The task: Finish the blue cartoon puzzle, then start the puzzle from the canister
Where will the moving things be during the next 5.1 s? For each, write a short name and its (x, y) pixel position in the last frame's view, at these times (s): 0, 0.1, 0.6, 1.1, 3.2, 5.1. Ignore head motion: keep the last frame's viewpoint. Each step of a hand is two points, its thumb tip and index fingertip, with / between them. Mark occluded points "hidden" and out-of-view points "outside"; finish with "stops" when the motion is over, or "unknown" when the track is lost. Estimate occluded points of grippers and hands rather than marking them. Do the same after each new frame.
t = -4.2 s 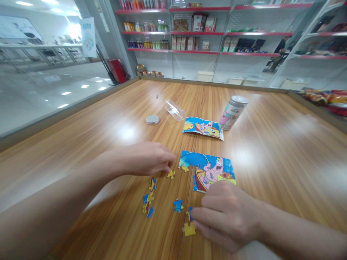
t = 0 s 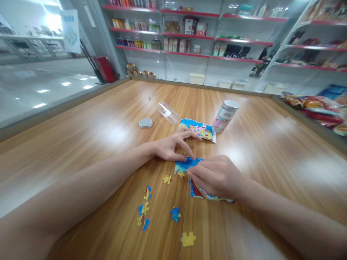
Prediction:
blue puzzle piece with a yellow tab and white back: (188, 171) (186, 176) (190, 176) (189, 174) (161, 160) (161, 160)
blue puzzle piece with a yellow-green tip: (176, 214) (176, 214) (176, 214) (176, 214) (176, 214) (194, 151)
left hand: (188, 162)/(194, 162) (188, 164)/(193, 165) (186, 166)/(190, 167) (186, 167)/(190, 167) unknown
right hand: (192, 176)/(198, 180) (191, 178)/(198, 181) (195, 181)/(191, 175) (194, 175)/(194, 174) (193, 156)/(198, 165) (197, 152)/(198, 154)

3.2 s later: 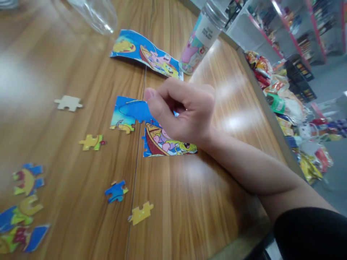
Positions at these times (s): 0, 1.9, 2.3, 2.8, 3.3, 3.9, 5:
blue puzzle piece with a yellow-green tip: (116, 191) (149, 80) (147, 86) (150, 88) (154, 85) (149, 102) (140, 125)
right hand: (148, 92)/(158, 113) (156, 90)/(158, 95) (156, 93)/(149, 87) (157, 93)/(156, 104) (157, 92)/(157, 91) (152, 113)/(152, 117) (148, 122)/(158, 131)

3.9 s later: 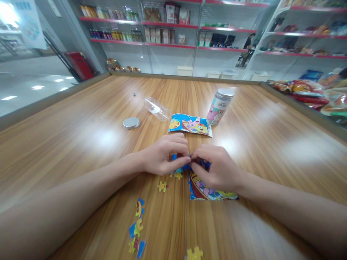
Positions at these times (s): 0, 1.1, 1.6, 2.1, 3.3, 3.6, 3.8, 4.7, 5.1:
blue puzzle piece with a yellow-green tip: (191, 159) (187, 174) (187, 172) (188, 172) (187, 171) (187, 171) stops
left hand: (191, 161)/(185, 164) (181, 164)/(187, 165) (181, 164)/(187, 165) (180, 165)/(186, 166) (180, 163)/(186, 165) (181, 163)/(183, 165) (180, 163)/(183, 165) (181, 162)/(183, 166) (183, 163)/(185, 165)
right hand: (193, 164)/(193, 166) (190, 170)/(198, 177) (191, 169)/(197, 174) (192, 167)/(195, 171) (187, 164)/(194, 169) (186, 164)/(194, 169) (185, 164)/(193, 171) (189, 174)/(189, 172) (196, 171)/(190, 174)

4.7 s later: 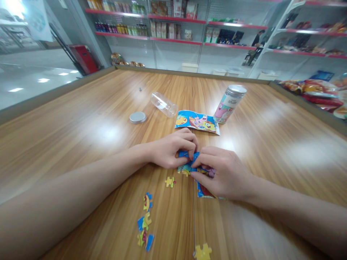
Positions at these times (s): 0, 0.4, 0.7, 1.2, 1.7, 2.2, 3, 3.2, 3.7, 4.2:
blue puzzle piece with a yellow tab and white back: hidden hidden (161, 160) (161, 160) (160, 161) (164, 163) (163, 163) (158, 170) stops
blue and orange patterned puzzle piece: (148, 201) (148, 201) (148, 201) (148, 201) (148, 201) (148, 201) (148, 201) (148, 201) (148, 201) (157, 200)
left hand: (188, 159)/(190, 163) (191, 159)/(192, 162) (190, 144)/(185, 145) (155, 153)/(160, 153) (158, 163)/(160, 162) (156, 151)/(162, 145) (162, 162)/(160, 163) (160, 167)/(163, 172) (156, 187)/(147, 182) (156, 215)/(146, 204)
right hand: (196, 171)/(196, 169) (203, 168)/(197, 171) (201, 166)/(196, 169) (203, 164)/(198, 168) (203, 164)/(197, 168) (204, 165)/(197, 170) (203, 165)/(197, 170) stops

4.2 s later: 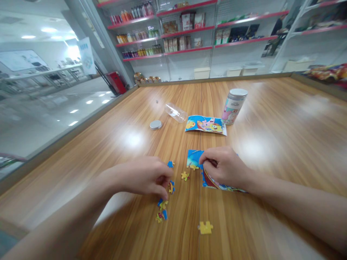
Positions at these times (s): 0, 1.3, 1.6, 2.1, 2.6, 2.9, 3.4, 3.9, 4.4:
plain yellow edge puzzle piece: (206, 227) (206, 227) (206, 227) (207, 208) (204, 205) (200, 195) (196, 193) (191, 186) (186, 175)
yellow puzzle piece with a red tab: (185, 176) (185, 176) (185, 176) (185, 176) (185, 176) (185, 176) (185, 176) (185, 176) (181, 168)
blue, yellow and green puzzle piece: (163, 204) hidden (172, 197) hidden hidden hidden hidden hidden (171, 194)
blue, red and yellow puzzle piece: (162, 215) (188, 210) stops
left hand: (171, 198)/(163, 189) (186, 214)/(183, 213) (185, 186)/(179, 186) (196, 214)/(206, 219) (195, 197)/(194, 199) (192, 194)/(193, 196) (198, 197)/(194, 196) (192, 188)/(190, 173) (185, 179)/(185, 169)
right hand: (207, 163)/(202, 167) (206, 164)/(201, 168) (207, 163)/(201, 167) (206, 163)/(200, 168) (207, 170)/(196, 166) (204, 163)/(195, 158) (204, 163)/(195, 160) stops

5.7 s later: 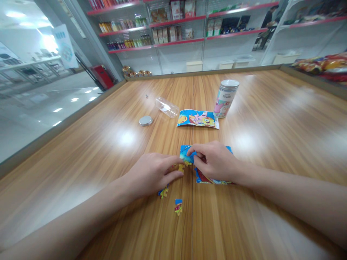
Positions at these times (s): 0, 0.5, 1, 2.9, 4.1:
left hand: (180, 174)/(186, 163) (179, 172)/(179, 168) (173, 166)/(180, 165) (131, 161)/(134, 168) (165, 147)/(169, 146)

